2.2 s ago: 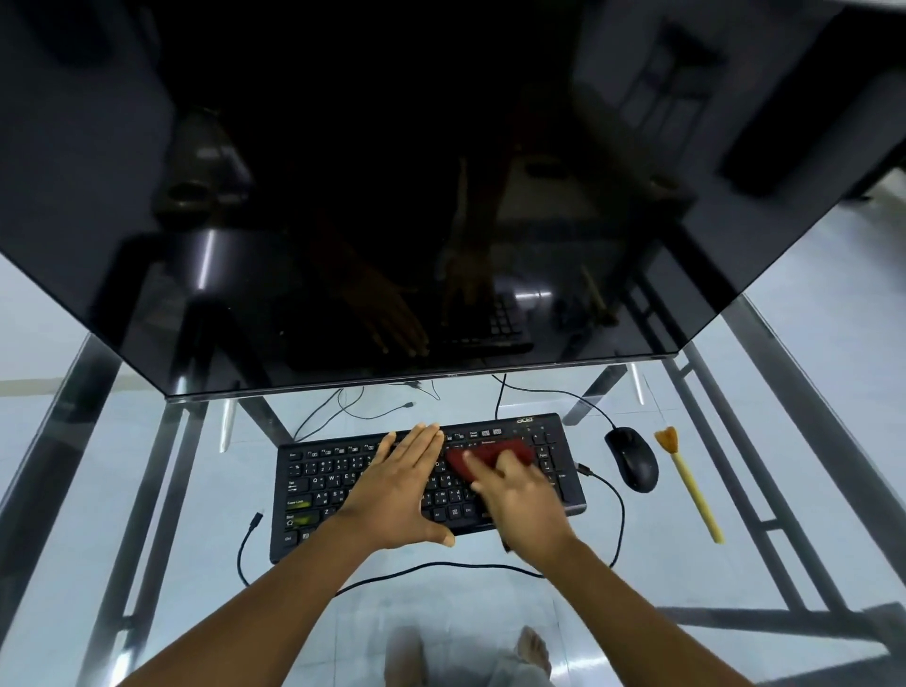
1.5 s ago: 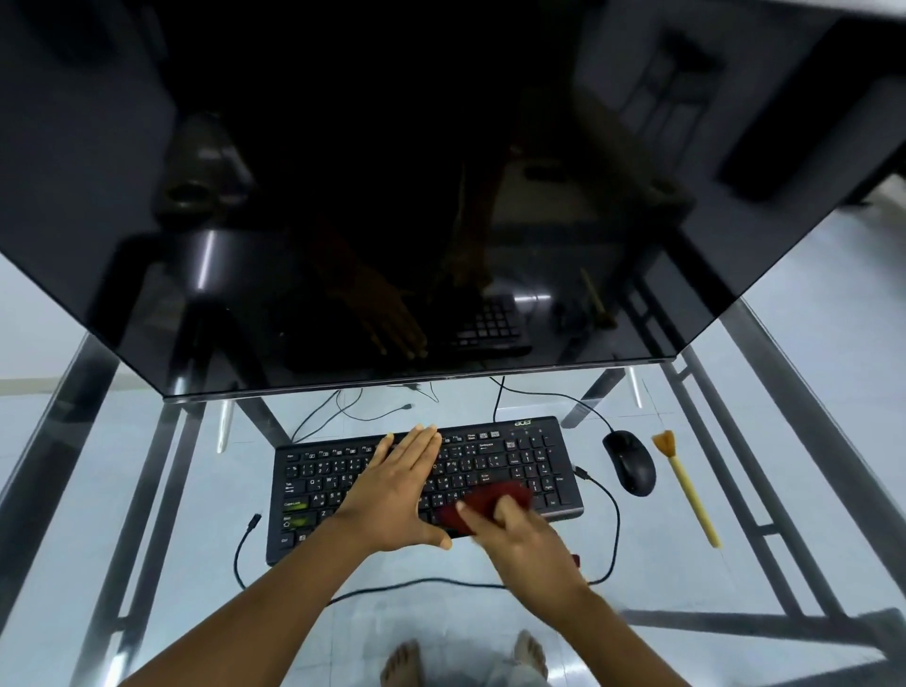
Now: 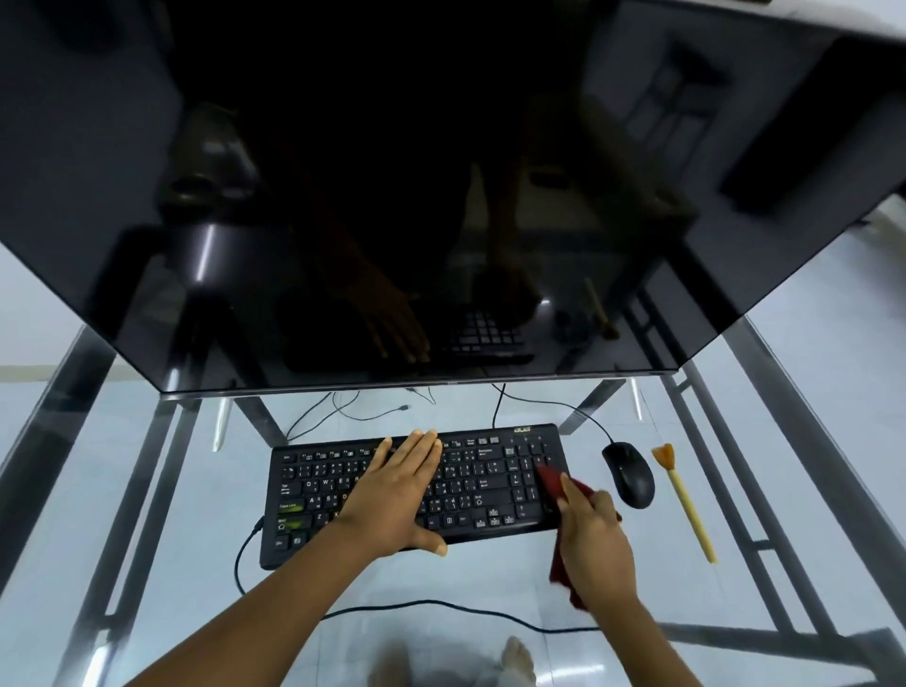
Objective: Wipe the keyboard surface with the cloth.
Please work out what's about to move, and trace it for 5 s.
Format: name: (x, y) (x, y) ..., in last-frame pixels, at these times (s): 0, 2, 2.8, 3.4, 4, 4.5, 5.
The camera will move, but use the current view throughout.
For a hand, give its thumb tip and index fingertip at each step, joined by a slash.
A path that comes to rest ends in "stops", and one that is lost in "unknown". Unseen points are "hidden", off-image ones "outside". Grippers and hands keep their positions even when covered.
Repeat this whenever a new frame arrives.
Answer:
dark red cloth: (559, 503) (501, 487) (483, 455) (422, 463) (401, 474) (420, 505) (407, 525)
left hand: (452, 544)/(440, 433) (450, 548)/(438, 434) (418, 512)/(386, 422) (265, 488)/(271, 452) stops
right hand: (565, 504)/(567, 477) (490, 505)/(481, 495) (487, 455)/(482, 434) (421, 466)/(416, 438) (396, 491)/(387, 477) (424, 543)/(396, 516) (406, 590)/(376, 557)

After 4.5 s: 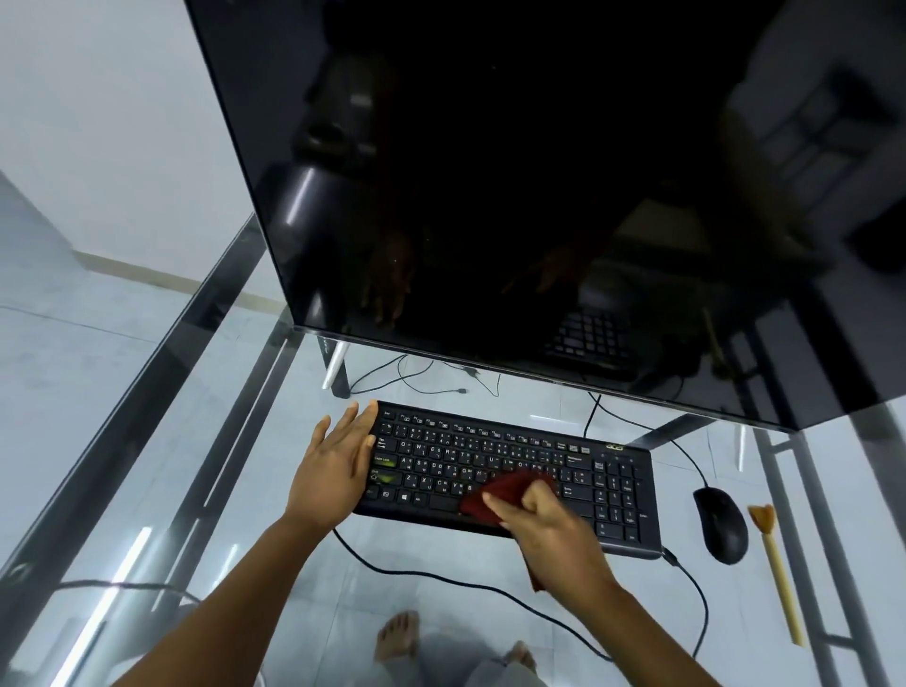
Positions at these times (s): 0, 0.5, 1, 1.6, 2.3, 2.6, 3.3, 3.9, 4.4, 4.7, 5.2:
dark red cloth: (507, 492) (490, 506) (458, 499) (535, 458) (485, 424) (514, 422) (439, 408) (427, 404) (406, 454) (417, 471) (407, 484)
left hand: (367, 435)/(374, 402) (366, 436)/(372, 402) (369, 434)/(374, 402) (369, 434)/(373, 404) (366, 436)/(371, 402) (365, 436)/(371, 401) (366, 432)/(376, 400) (356, 433)/(376, 400) (360, 417)/(376, 395) (365, 419)/(377, 399) (367, 422)/(378, 399)
right hand: (503, 529)/(482, 495) (478, 568)/(457, 529) (440, 538)/(436, 509) (533, 454)/(534, 447) (503, 440)/(488, 409) (508, 438)/(501, 415) (433, 420)/(427, 401) (437, 416)/(428, 391) (390, 488)/(364, 475) (410, 504)/(381, 493) (412, 527)/(376, 499)

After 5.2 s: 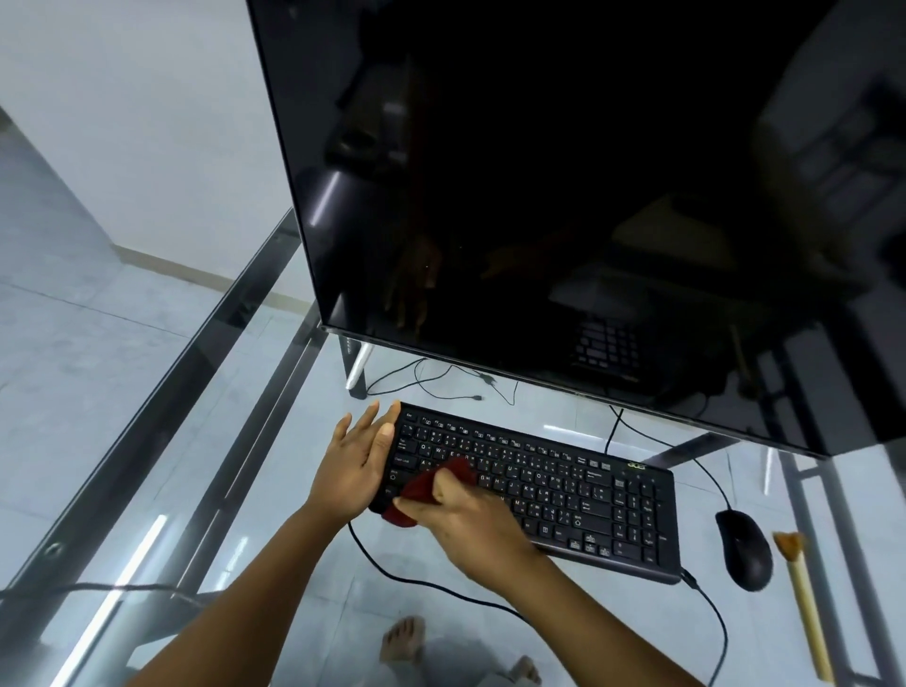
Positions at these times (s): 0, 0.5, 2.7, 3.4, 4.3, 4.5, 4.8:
dark red cloth: (426, 487) (428, 474) (488, 462) (449, 461) (423, 454) (475, 420) (466, 431)
right hand: (429, 531)/(395, 501) (415, 498)/(433, 490) (470, 483)/(457, 456) (443, 463)/(439, 453) (394, 503)/(384, 502) (453, 439)/(442, 432) (455, 439)/(457, 439)

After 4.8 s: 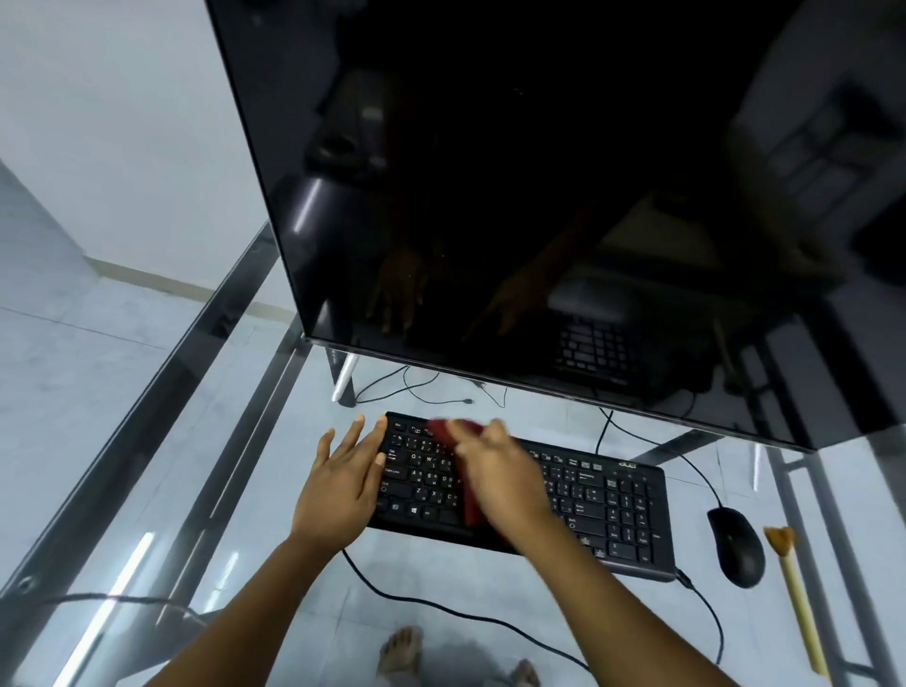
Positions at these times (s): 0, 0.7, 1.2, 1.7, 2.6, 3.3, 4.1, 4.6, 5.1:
dark red cloth: (454, 441) (464, 494) (467, 509) (522, 496) (448, 474) (538, 473) (576, 483) (628, 502) (654, 495)
left hand: (378, 452)/(382, 415) (377, 453)/(382, 416) (376, 454)/(382, 415) (375, 455)/(381, 415) (375, 456)/(381, 417) (497, 485)/(491, 439) (509, 488)/(499, 442) (529, 497)/(518, 445) (528, 497)/(517, 448)
right hand: (444, 450)/(446, 448) (440, 550)/(458, 533) (485, 571)/(438, 527) (519, 516)/(509, 481) (435, 501)/(427, 461) (521, 506)/(522, 463) (574, 504)/(566, 469) (631, 521)/(625, 483) (660, 513)/(666, 480)

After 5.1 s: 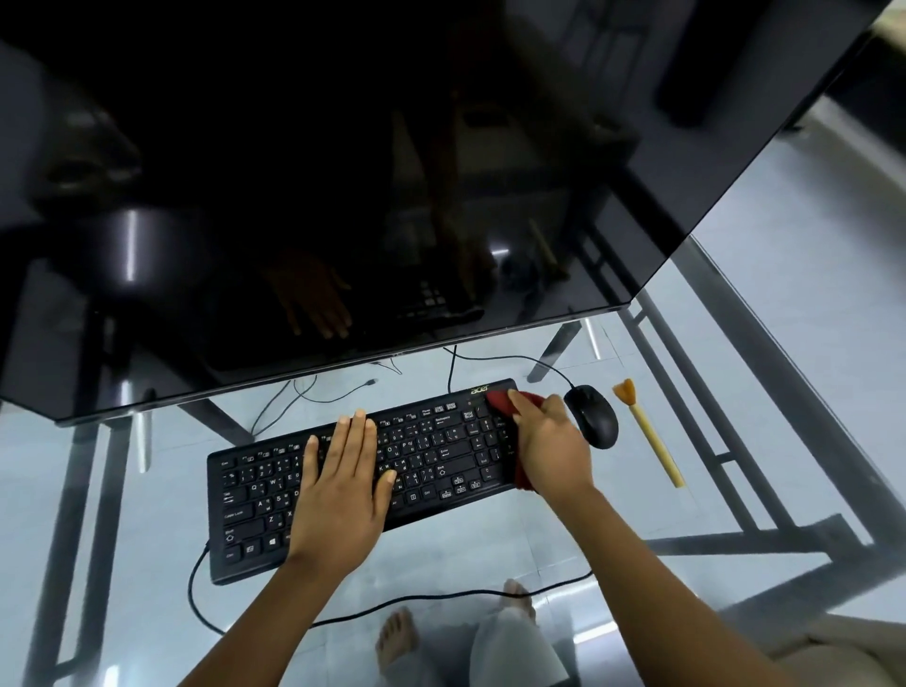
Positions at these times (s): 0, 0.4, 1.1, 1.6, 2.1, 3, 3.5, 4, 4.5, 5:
dark red cloth: (510, 407) (480, 391) (424, 420) (381, 448) (391, 419) (261, 485) (337, 469) (348, 482) (467, 409) (594, 388)
left hand: (387, 469)/(366, 425) (389, 471)/(366, 426) (388, 483)/(366, 420) (354, 517)/(299, 444) (317, 535)/(246, 449) (286, 549)/(203, 454) (286, 555)/(201, 453) (284, 543)/(218, 459) (404, 459)/(380, 408) (492, 435)/(467, 390)
right hand: (519, 421)/(516, 388) (474, 406)/(458, 382) (420, 449)/(400, 416) (389, 472)/(361, 439) (391, 438)/(379, 403) (241, 545)/(210, 520) (330, 510)/(313, 469) (351, 516)/(323, 481) (468, 420)/(463, 384) (604, 393)/(593, 359)

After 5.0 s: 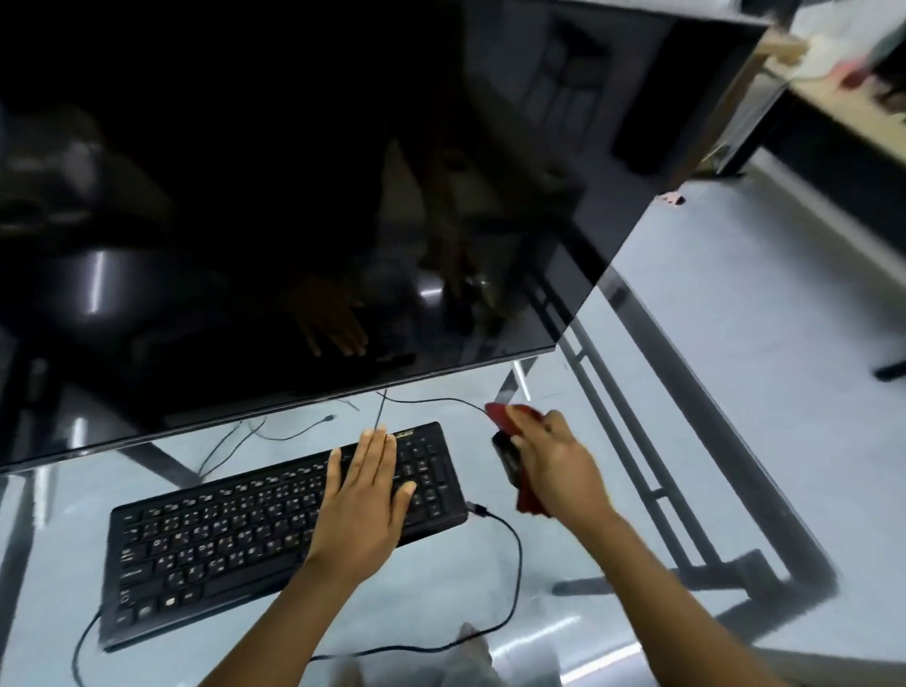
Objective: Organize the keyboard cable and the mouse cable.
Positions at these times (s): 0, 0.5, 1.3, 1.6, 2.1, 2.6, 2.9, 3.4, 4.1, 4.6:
dark red cloth: (515, 432) (604, 456) (617, 460) stops
black keyboard: (289, 530) (289, 530) (307, 518) (296, 511) (269, 457) (259, 449) (260, 448) (253, 451) stops
black wired mouse: (505, 453) (505, 453) (505, 453) (505, 453) (505, 453) (505, 453) (505, 453) (503, 445) (490, 387) (492, 386)
left hand: (410, 481)/(390, 436) (469, 463)/(445, 423) (292, 543)/(199, 490) (220, 605)/(104, 539) (154, 537)/(84, 505) (144, 523)/(77, 494) (142, 520)/(71, 497) (259, 489)/(227, 452) (348, 459)/(321, 428) (294, 477)/(262, 441)
right hand: (519, 437)/(511, 404) (596, 439)/(594, 422) (407, 520)/(432, 436) (409, 530)/(438, 433) (379, 479)/(402, 421) (370, 461)/(385, 404) (372, 460)/(391, 414) (499, 450)/(510, 416) (497, 391)/(502, 369) (465, 440)/(470, 411)

